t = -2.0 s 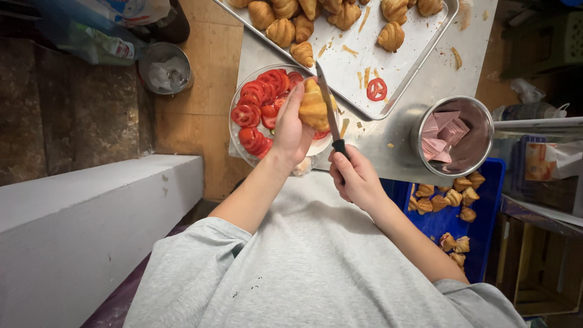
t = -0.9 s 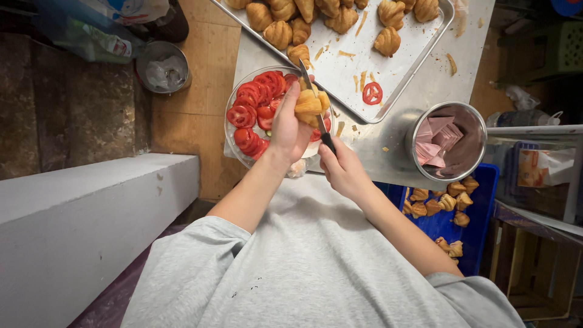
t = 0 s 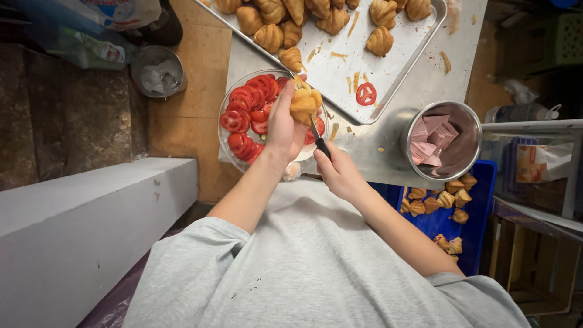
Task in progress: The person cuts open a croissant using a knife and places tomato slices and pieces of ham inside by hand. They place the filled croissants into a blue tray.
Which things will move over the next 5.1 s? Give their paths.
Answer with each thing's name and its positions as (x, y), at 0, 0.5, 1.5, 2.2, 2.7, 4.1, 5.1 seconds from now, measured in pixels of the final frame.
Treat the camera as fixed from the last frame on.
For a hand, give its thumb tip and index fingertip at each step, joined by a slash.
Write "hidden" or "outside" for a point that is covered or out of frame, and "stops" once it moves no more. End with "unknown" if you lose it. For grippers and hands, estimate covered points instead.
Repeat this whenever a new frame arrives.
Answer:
black-handled knife: (313, 128) (320, 133) (413, 109) (402, 83) stops
golden croissant: (305, 103) (314, 108) (288, 105) (318, 115) (326, 124) (340, 134) (339, 145)
left hand: (287, 83)/(305, 76) (296, 88)/(315, 83) (265, 88)/(286, 89) (324, 118)/(317, 96) (320, 120)/(319, 105) (333, 143)/(340, 110) (328, 147)/(336, 122)
right hand: (316, 151)/(318, 160) (322, 154)/(325, 164) (397, 125)/(396, 132) (367, 106)/(367, 88) (338, 139)/(340, 114) (346, 155)/(349, 132) (344, 160)/(341, 151)

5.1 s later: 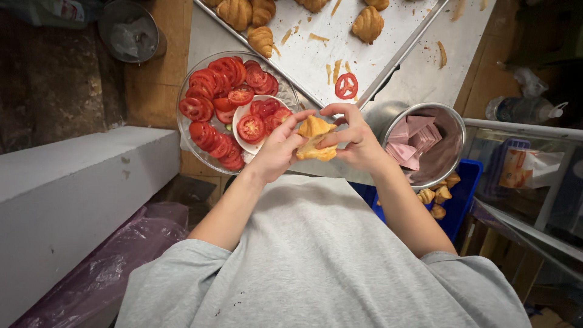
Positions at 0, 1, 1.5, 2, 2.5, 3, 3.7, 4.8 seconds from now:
golden croissant: (316, 138) (279, 114) (286, 114) (280, 124) (297, 133) (318, 139) (354, 144) (379, 151)
thin tomato slice with holes: (346, 87) (334, 94) (277, 101) (235, 124) (281, 147) (336, 152) (393, 157) hidden
pink ham piece: hidden hidden hidden hidden hidden hidden (396, 153) (380, 162)
left hand: (305, 139)/(315, 113) (267, 115)/(278, 92) (273, 113)/(287, 95) (270, 125)/(285, 104) (291, 145)/(300, 115) (311, 146)/(318, 118) (348, 146)/(358, 124) (380, 141)/(389, 136)
right hand: (321, 155)/(317, 144) (343, 97)/(353, 84) (326, 119)/(327, 109) (287, 144)/(282, 133) (302, 153)/(299, 143) (332, 176)/(332, 156) (393, 160)/(395, 153) (398, 172)/(395, 162)

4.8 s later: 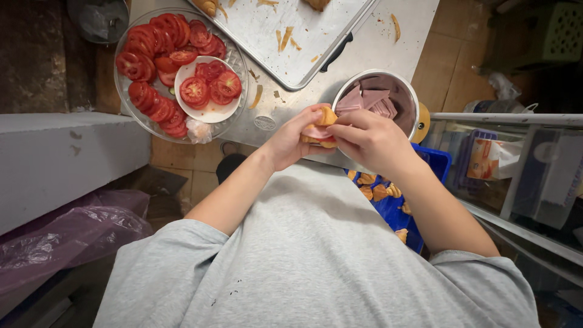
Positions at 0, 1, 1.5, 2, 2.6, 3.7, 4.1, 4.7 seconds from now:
golden croissant: (322, 124) (327, 118) (330, 118) (325, 119) (315, 118) (400, 155) (407, 159) (369, 136)
thin tomato slice with holes: hidden (329, 144) (330, 141) (325, 137) (325, 146) (381, 163) (390, 165) (348, 139)
pink ham piece: (315, 132) (325, 132) (330, 132) (317, 132) (303, 129) (393, 136) (393, 148) (368, 115)
left hand: (317, 112)/(332, 107) (320, 132)/(332, 99) (318, 127)/(330, 95) (329, 143)/(332, 96) (306, 143)/(331, 96) (370, 166)/(396, 123) (391, 168)/(412, 136) (351, 125)/(366, 116)
right hand: (336, 141)/(329, 131) (339, 144)/(327, 132) (337, 150)/(338, 134) (330, 144)/(342, 132) (308, 138)/(328, 99) (373, 150)/(422, 152) (372, 165)/(432, 146) (396, 138)/(376, 114)

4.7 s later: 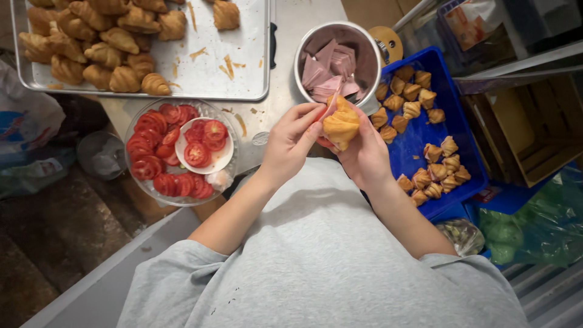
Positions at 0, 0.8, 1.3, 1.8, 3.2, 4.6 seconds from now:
golden croissant: (341, 124) (311, 124) (308, 126) (377, 151) (449, 156) (449, 152)
thin tomato slice with holes: (323, 137) (299, 137) (298, 139) (356, 156) hidden hidden
pink ham piece: (330, 107) (308, 108) (305, 111) (373, 137) hidden hidden
left hand: (317, 125)/(327, 109) (291, 128)/(293, 123) (289, 130)/(294, 132) (348, 148)/(349, 131) (374, 168)/(371, 166) (374, 172)/(371, 169)
right hand: (367, 113)/(339, 100) (339, 117)/(313, 104) (330, 120)/(311, 107) (394, 151)/(376, 135) (434, 159)/(448, 162) (429, 155)/(435, 158)

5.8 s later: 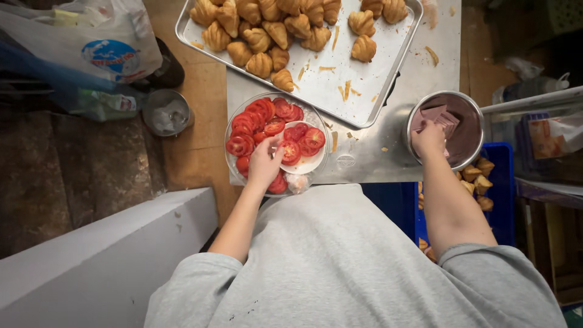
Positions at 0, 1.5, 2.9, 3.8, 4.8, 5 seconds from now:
golden croissant: (363, 48) (333, 136) (325, 137) (289, 120) (316, 132) (317, 134)
round tomato slice: (314, 139) hidden hidden (328, 138) (321, 145) (319, 145)
left hand: (282, 149)/(277, 140) (332, 129)/(337, 114) (300, 124)/(327, 114) (262, 111)/(285, 102) (292, 122)/(313, 115) (294, 123)/(313, 114)
right hand: (413, 130)/(423, 120) (348, 156)/(348, 120) (338, 139)/(332, 118) (336, 138)/(339, 136) (338, 148)/(334, 141) (333, 156)/(327, 145)

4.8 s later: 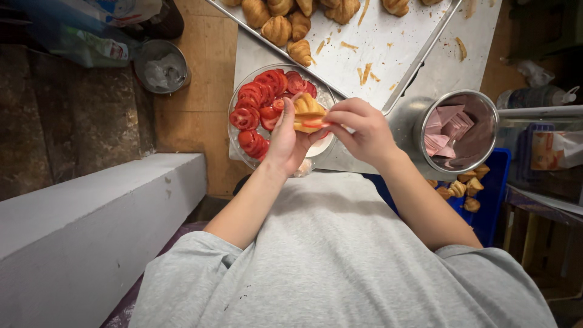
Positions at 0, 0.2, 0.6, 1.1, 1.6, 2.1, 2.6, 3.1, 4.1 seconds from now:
golden croissant: (308, 112) (310, 115) (316, 116) (326, 119) (338, 123) (367, 122) (380, 116) (408, 117) (398, 110)
round tomato slice: (312, 123) (311, 123) (319, 123) (330, 133) (338, 131) (365, 130) (378, 125) (404, 126) (395, 119)
pink ham piece: hidden hidden hidden hidden hidden hidden (428, 124) (451, 113) (411, 136)
left hand: (282, 100)/(304, 92) (284, 100)/(304, 92) (292, 103)/(313, 94) (302, 106)/(322, 98) (314, 111)/(334, 105) (347, 106)/(362, 104) (359, 99)/(378, 98) (392, 97)/(404, 100) (381, 90)/(396, 92)
right hand: (331, 126)/(327, 117) (326, 134)/(319, 123) (331, 129)/(328, 119) (341, 146)/(335, 131) (419, 102)/(421, 97) (414, 144)/(414, 138) (424, 131)/(425, 129) (462, 125)/(464, 121) (415, 142)/(418, 145)

